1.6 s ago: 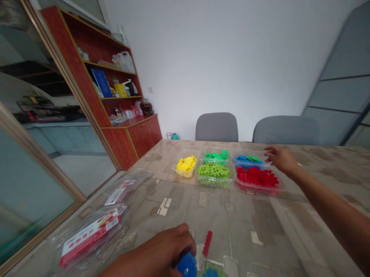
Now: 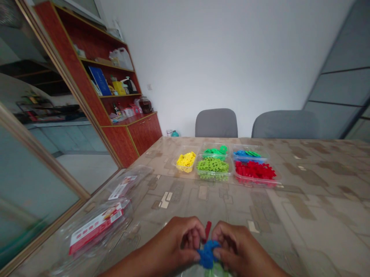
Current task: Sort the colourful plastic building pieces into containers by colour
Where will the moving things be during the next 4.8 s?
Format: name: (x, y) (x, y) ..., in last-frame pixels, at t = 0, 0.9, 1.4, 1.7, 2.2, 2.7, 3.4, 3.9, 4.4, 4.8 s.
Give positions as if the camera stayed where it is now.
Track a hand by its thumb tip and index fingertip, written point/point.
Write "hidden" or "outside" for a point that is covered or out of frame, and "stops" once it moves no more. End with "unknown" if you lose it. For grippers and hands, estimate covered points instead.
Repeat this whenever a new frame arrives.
blue gear-shaped disc: (204, 255) (219, 211) (222, 177) (224, 186) (232, 160) (237, 145) hidden hidden hidden hidden
blue gear-shaped disc: (211, 252) (220, 212) (222, 177) (224, 186) (232, 160) (237, 145) hidden hidden hidden hidden
green gear-shaped discs: (252, 154) (252, 154) (252, 154) (250, 153) (250, 152) (253, 143) (240, 140) hidden hidden hidden
left hand: (197, 263)/(204, 248) (220, 212)/(213, 207) (222, 177)/(215, 173) (225, 186)/(217, 184) unknown
right hand: (213, 255)/(215, 252) (226, 212)/(224, 208) (253, 151)/(252, 149) (245, 151)/(245, 148) (246, 152)/(247, 149) (250, 145)/(251, 143) (237, 140)/(236, 138) (248, 143)/(248, 143) (252, 213)/(245, 213) outside/(219, 248)

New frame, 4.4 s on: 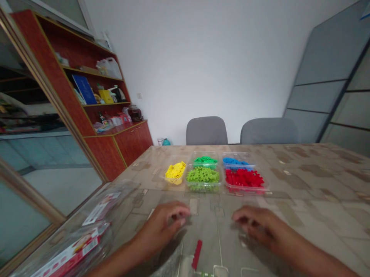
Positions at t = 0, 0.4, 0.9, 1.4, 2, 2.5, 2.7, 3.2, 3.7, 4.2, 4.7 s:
red plastic strip piece: (197, 254) (200, 249) (198, 244) (203, 249) (252, 177) hidden hidden hidden hidden hidden hidden
lime green lattice piece: (208, 275) (208, 275) outside outside (232, 275) (204, 191) (198, 166) hidden hidden hidden hidden
left hand: (184, 219)/(191, 217) (202, 269)/(206, 236) (195, 253)/(206, 243) (196, 248)/(202, 239) outside/(233, 275) (209, 202)/(211, 181) (201, 172)/(203, 158) (211, 176)/(209, 176) (210, 171)/(209, 169) (209, 172)/(205, 170) (208, 171)/(211, 170)
right hand: (244, 226)/(237, 227) outside/(212, 271) outside/(213, 275) (222, 260)/(213, 247) (258, 178)/(255, 178) (278, 176)/(274, 172) (276, 178)/(272, 173) (272, 177)/(268, 175) (270, 178)/(266, 178) stops

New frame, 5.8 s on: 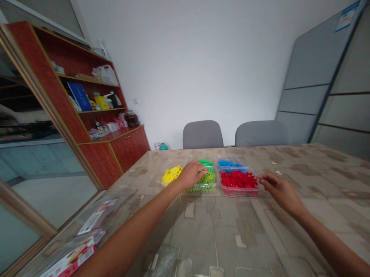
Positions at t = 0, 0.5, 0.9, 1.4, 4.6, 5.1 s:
left hand: (205, 172)/(207, 175) (191, 186)/(197, 182) (189, 216)/(202, 214) (193, 221)/(205, 219) (171, 180)/(163, 169) (175, 185)/(168, 165)
right hand: (260, 179)/(257, 181) (244, 182)/(237, 181) (206, 183)/(200, 177) (232, 219)/(232, 229) unknown

